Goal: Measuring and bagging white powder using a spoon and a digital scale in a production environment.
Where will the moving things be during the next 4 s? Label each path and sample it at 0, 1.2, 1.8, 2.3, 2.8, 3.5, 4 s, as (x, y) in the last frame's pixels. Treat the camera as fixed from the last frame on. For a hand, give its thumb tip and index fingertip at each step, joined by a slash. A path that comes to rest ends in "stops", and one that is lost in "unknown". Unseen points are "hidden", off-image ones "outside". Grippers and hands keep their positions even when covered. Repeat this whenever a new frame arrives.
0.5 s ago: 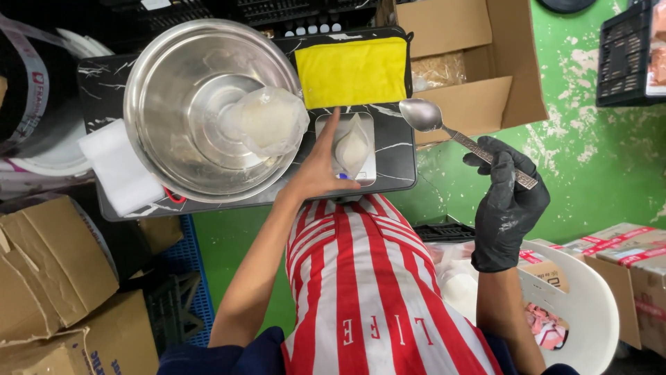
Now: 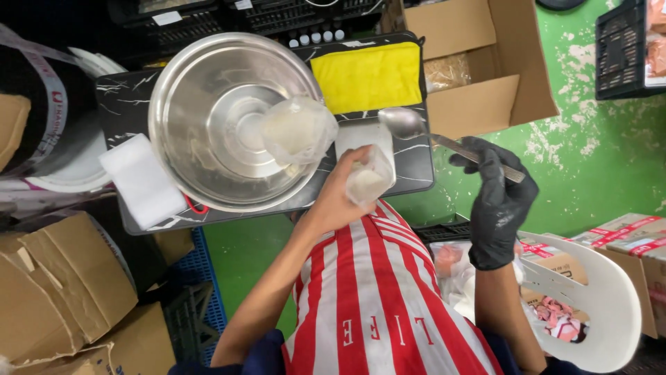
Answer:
metal spoon: (447, 143) hidden hidden (316, 133) stops
small clear bag of white powder: (369, 177) (252, 154) (260, 154) (298, 184) (381, 175) (377, 147) (377, 147)
left hand: (374, 202)/(371, 148) (193, 167)/(228, 133) (194, 154)/(234, 132) (288, 183)/(292, 173) (378, 187)/(381, 149) (263, 193)/(260, 173) (272, 184)/(271, 164)
right hand: (486, 151)/(473, 144) (263, 141)/(273, 121) (277, 154)/(280, 108) (315, 183)/(315, 171) (405, 172)/(402, 161) (438, 138)/(449, 106) (423, 133)/(432, 103)

